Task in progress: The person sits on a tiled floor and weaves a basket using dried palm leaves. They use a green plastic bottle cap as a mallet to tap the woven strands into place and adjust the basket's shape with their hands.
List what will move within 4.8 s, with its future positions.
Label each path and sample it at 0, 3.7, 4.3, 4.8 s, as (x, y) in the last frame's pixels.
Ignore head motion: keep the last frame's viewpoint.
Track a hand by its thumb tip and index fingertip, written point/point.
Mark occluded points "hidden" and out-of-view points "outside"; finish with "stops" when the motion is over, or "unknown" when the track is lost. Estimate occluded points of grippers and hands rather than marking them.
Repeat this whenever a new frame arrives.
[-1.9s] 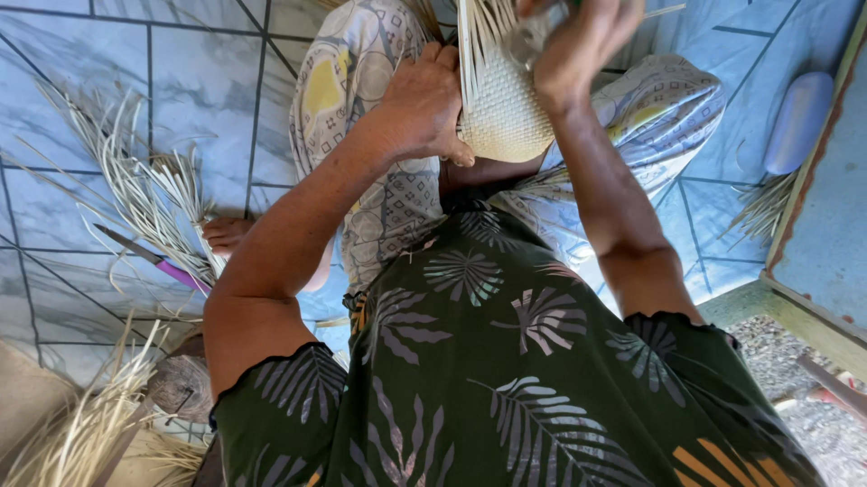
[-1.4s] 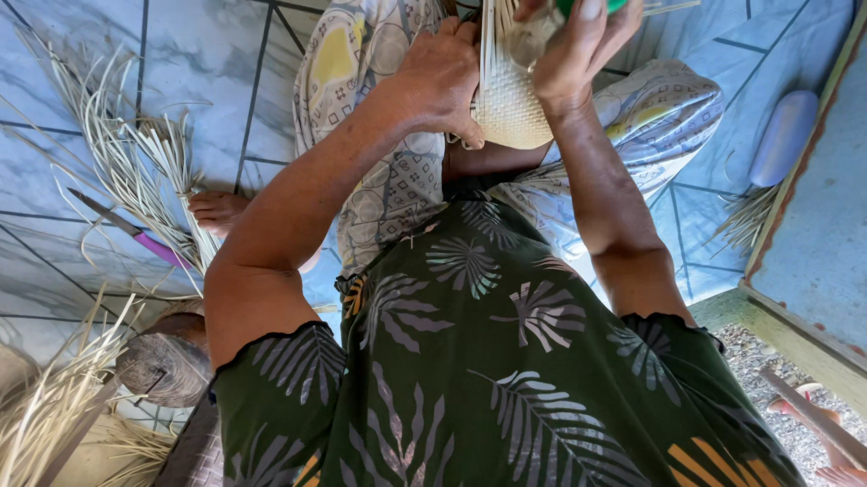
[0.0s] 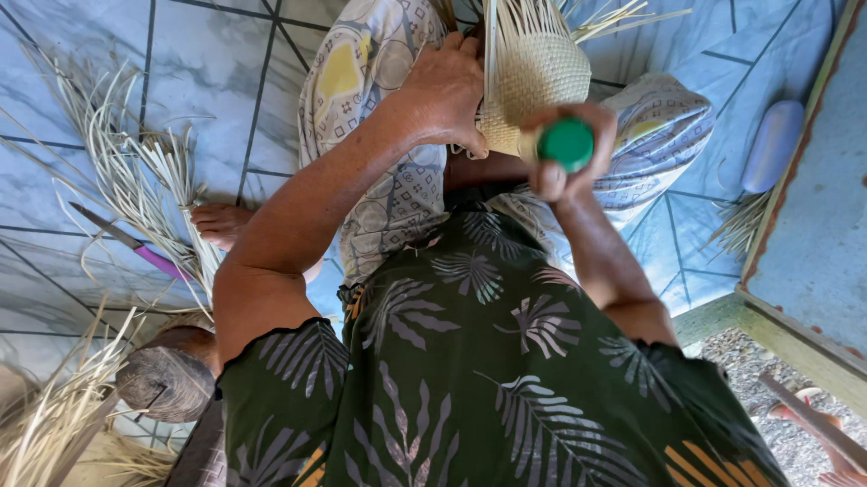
clear bottle with green cap: (555, 143) (591, 32) (631, 45) (600, 41)
left hand: (485, 166)/(486, 77) (481, 164)/(488, 60) stops
right hand: (558, 153)/(564, 113) outside (678, 15)/(632, 9) outside

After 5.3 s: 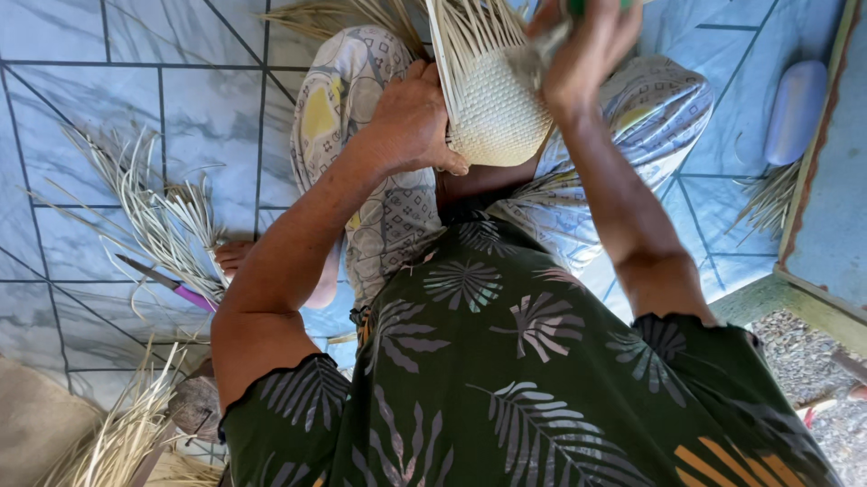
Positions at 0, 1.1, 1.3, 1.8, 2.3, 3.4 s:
clear bottle with green cap: (550, 41) (544, 78) (522, 168) (533, 174) (565, 151) (569, 74)
right hand: (603, 27)/outside (550, 71)/(555, 38) (516, 187)/(526, 139) (532, 191)/(541, 144) (579, 162)/(581, 113) (601, 94)/(603, 46)

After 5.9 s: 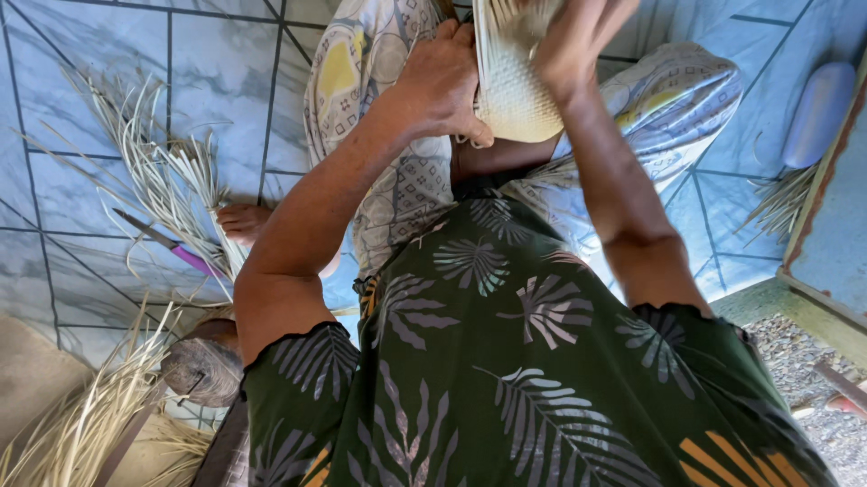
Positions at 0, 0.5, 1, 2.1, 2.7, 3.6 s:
woven palm-leaf basket: (515, 84) (536, 75) (528, 71) (507, 83) (521, 65) (518, 81)
clear bottle with green cap: hidden (576, 136) (630, 136) (537, 26) (552, 110) hidden
left hand: (486, 152)/(490, 42) (509, 87)/(502, 15) (511, 140)/(472, 56) (492, 149)/(475, 47) (494, 149)/(476, 52) (490, 155)/(482, 41)

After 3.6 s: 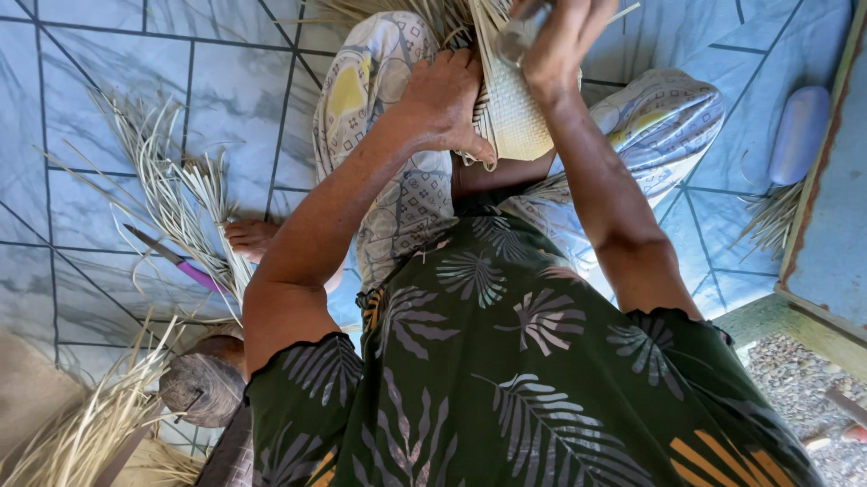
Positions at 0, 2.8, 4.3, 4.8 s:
clear bottle with green cap: hidden hidden (527, 25) (533, 4)

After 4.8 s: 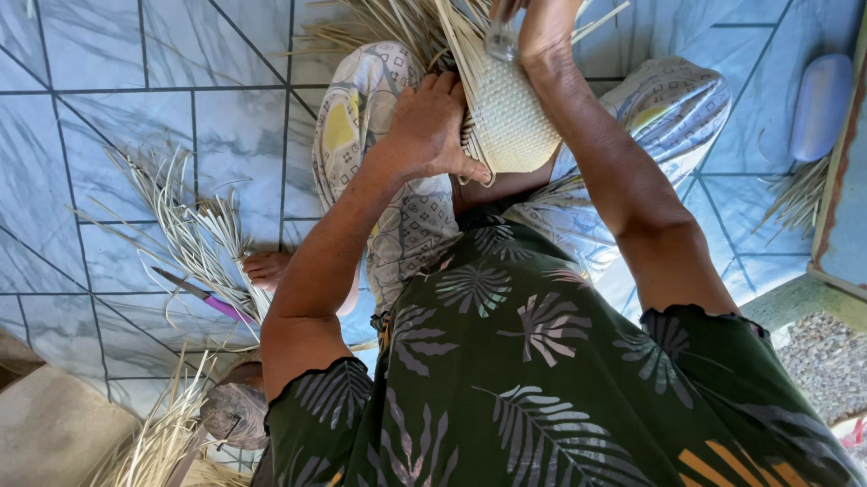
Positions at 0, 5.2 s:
woven palm-leaf basket: (511, 111) (491, 107)
left hand: (486, 188)/(466, 87) (313, 236)/(283, 243)

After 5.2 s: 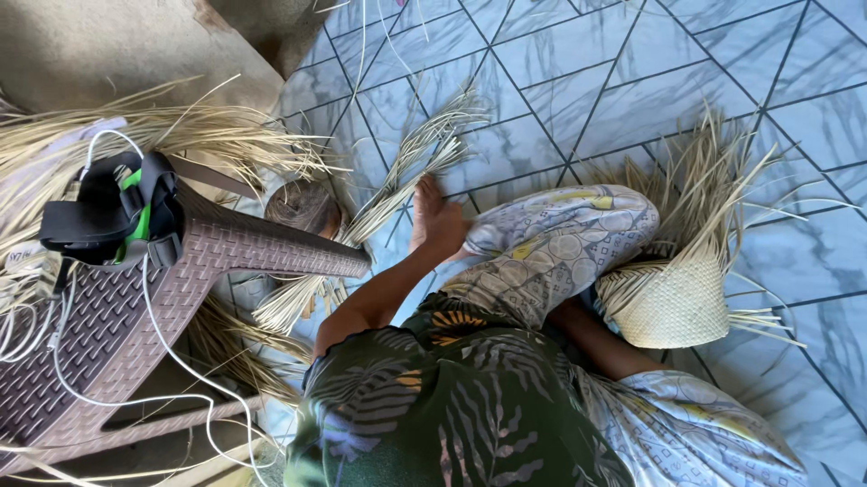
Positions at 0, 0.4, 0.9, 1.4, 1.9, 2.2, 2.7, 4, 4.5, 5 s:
woven palm-leaf basket: (669, 295) (669, 295) (669, 295) (686, 313) (685, 311) (686, 312) (687, 309) (690, 304) (695, 304) (712, 318)
left hand: (475, 219)/(459, 199) (576, 203)/(557, 207) (654, 240)/(655, 234) (718, 286)/(731, 260) (717, 288)/(738, 262) (714, 284)/(729, 259) (716, 270)/(725, 254) (594, 369)/(595, 379) (657, 263)/(659, 256) (643, 262)/(648, 264)

